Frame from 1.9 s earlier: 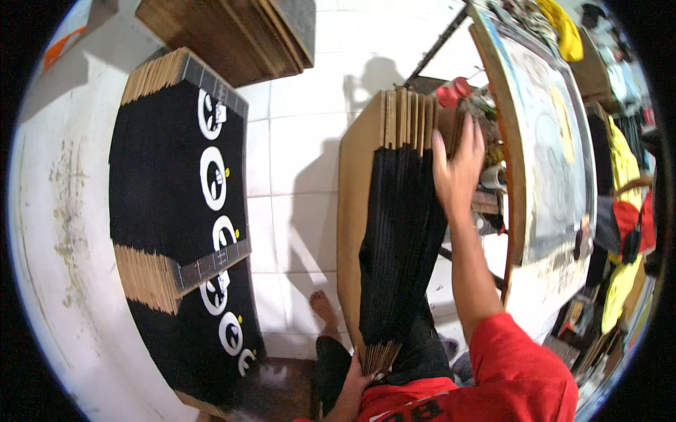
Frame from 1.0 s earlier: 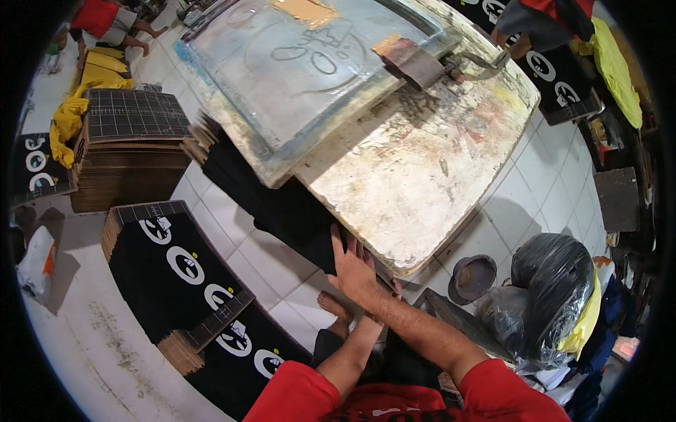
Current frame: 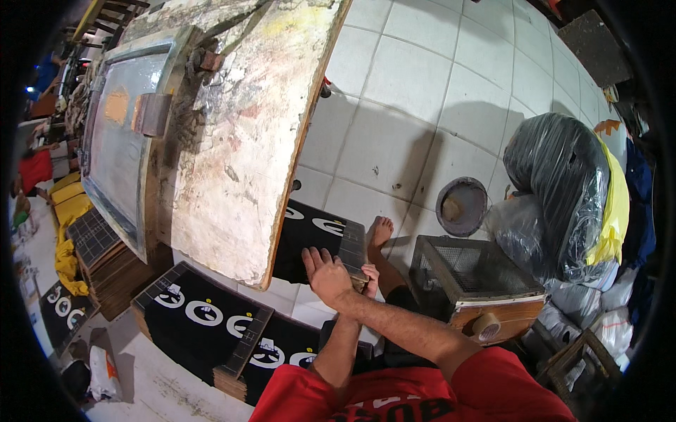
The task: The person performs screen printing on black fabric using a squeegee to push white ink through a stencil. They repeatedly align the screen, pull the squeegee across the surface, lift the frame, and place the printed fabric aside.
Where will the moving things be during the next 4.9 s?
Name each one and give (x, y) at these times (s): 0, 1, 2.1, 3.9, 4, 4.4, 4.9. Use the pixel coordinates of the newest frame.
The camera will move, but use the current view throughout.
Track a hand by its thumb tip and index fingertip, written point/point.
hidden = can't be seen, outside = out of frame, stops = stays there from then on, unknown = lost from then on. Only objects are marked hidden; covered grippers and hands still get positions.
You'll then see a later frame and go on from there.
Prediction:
stack of boards with black fabric: (301, 238) (268, 235) (233, 222) stops
left hand: (345, 274)/(356, 265) (292, 261)/(305, 254) (266, 302)/(272, 306) (333, 254)/(339, 253) (334, 253)/(339, 252) (334, 255)/(340, 255) (336, 263)/(336, 262)
right hand: (314, 271)/(307, 249) (346, 276)/(360, 223) (201, 117)/(161, 124) unknown

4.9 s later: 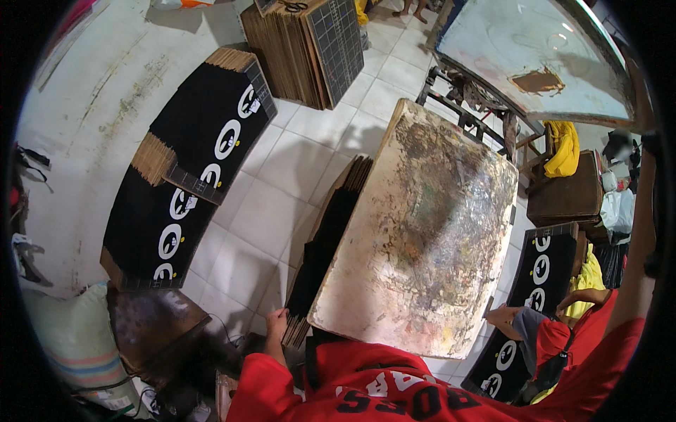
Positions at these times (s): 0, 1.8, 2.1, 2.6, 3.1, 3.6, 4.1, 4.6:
hinged screen printing frame: hidden (504, 46) (502, 57) (498, 65) (492, 58) (498, 63) (443, 170) (414, 195)
small wooden squeegee: hidden (597, 37) hidden hidden hidden hidden (487, 224) (454, 179)
board with printed black fabric: (312, 237) (205, 204) (319, 222) (407, 242) (408, 242) (408, 240) (405, 254) (405, 254)
left hand: (285, 308)/(284, 305) (139, 365)/(141, 365) (219, 313)/(226, 319) (315, 288)/(296, 286) (321, 297)/(299, 289) (321, 290)/(297, 278) (364, 200)/(368, 199) (376, 270)/(367, 237)

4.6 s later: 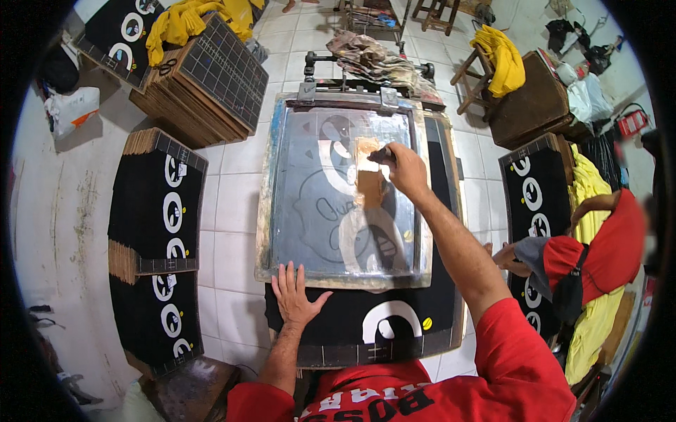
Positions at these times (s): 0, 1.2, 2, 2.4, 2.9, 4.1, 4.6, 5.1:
hinged screen printing frame: (346, 192) (343, 188) (342, 188) (336, 187) (337, 189) (386, 59) (384, 31) (389, 21)
small wooden squeegee: (380, 156) (372, 189) (370, 193) (377, 186) (372, 132) hidden outside outside
right hand: (389, 159)/(387, 150) (384, 188)/(381, 180) (384, 192)/(378, 186) (385, 188)/(385, 176) (376, 144)/(376, 129) outside outside outside

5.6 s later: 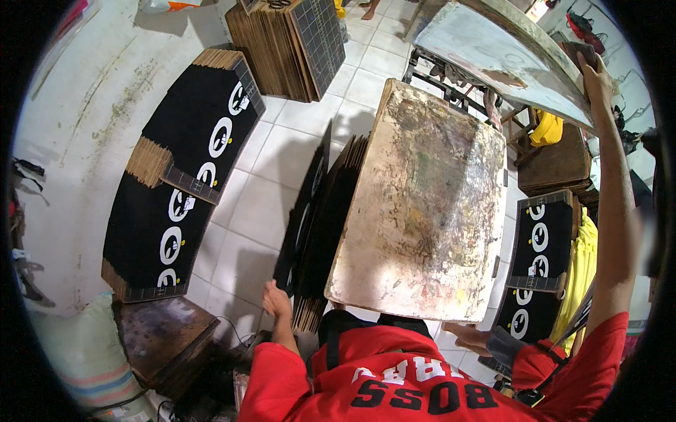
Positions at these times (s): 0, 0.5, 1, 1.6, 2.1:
hinged screen printing frame: (502, 58) (500, 47) (501, 40) (500, 49) (509, 46)
small wooden squeegee: (581, 54) (573, 31) (573, 34) hidden hidden
board with printed black fabric: (303, 211) (221, 211) (267, 171) (418, 222) (423, 215)
left hand: (273, 282)/(273, 285) (89, 255)/(92, 257) (167, 299)/(175, 299) (326, 277)/(309, 276) (335, 278)/(313, 271)
right hand: (578, 50)/(585, 48) (572, 29)/(582, 26) (572, 34)/(579, 31) (573, 45)/(580, 45) (578, 38)/(585, 37)

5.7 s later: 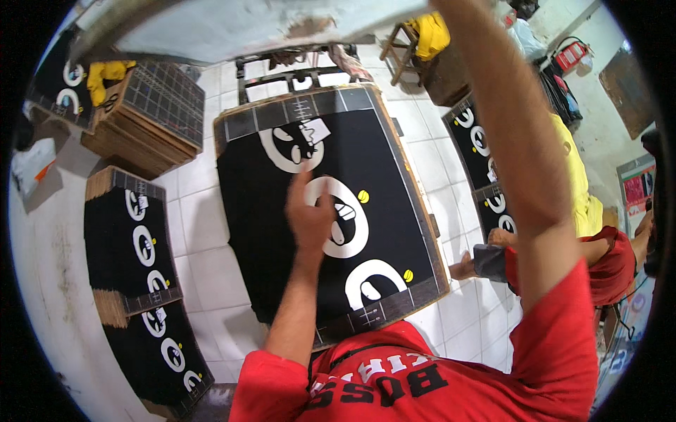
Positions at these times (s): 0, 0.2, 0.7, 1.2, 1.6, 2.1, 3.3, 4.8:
hinged screen printing frame: (248, 19) (281, 118) (295, 169) (296, 173) (294, 174) (291, 172) (293, 170) (295, 7)
small wooden squeegee: hidden (361, 69) (321, 151) (314, 162) (305, 119) (315, 167) (327, 181) outside
left hand: (325, 183)/(308, 161) (168, 242)/(173, 198) (297, 268)/(268, 259) (304, 275)/(279, 255) (304, 276)/(279, 256) (297, 269)/(283, 256) (298, 266)/(278, 256) (267, 342)/(268, 343)

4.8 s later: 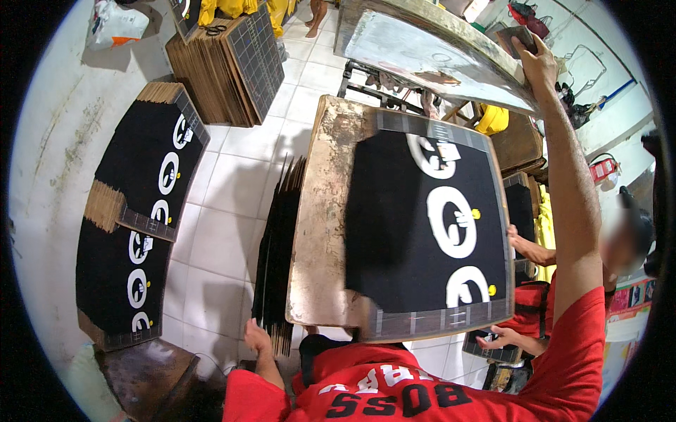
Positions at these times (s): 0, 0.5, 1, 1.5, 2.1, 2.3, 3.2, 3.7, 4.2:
hinged screen printing frame: (438, 51) (429, 50) (423, 49) (426, 57) (435, 53) (435, 51) (425, 126) (374, 171) (363, 174)
small wooden squeegee: (518, 41) (508, 29) (504, 33) hidden hidden hidden (488, 124) (425, 163) (405, 145)
board with printed black fabric: (264, 248) (181, 261) (176, 230) (359, 232) (388, 226) (389, 224) (429, 231) stops
left hand: (253, 318)/(252, 320) (98, 333)/(95, 330) (136, 374)/(141, 369) (244, 291)/(242, 294) (295, 298)/(272, 291) (294, 294)/(270, 287) (312, 213)/(299, 196) (319, 238)/(297, 226) (331, 259)/(322, 231)
right hand: (511, 38)/(525, 31) (505, 28)/(516, 21) (499, 30)/(509, 22) (505, 45)/(512, 38) (508, 35)/(514, 27) (509, 33)/(513, 24) (483, 134)/(494, 131) (425, 162)/(430, 167) (403, 146)/(409, 148)

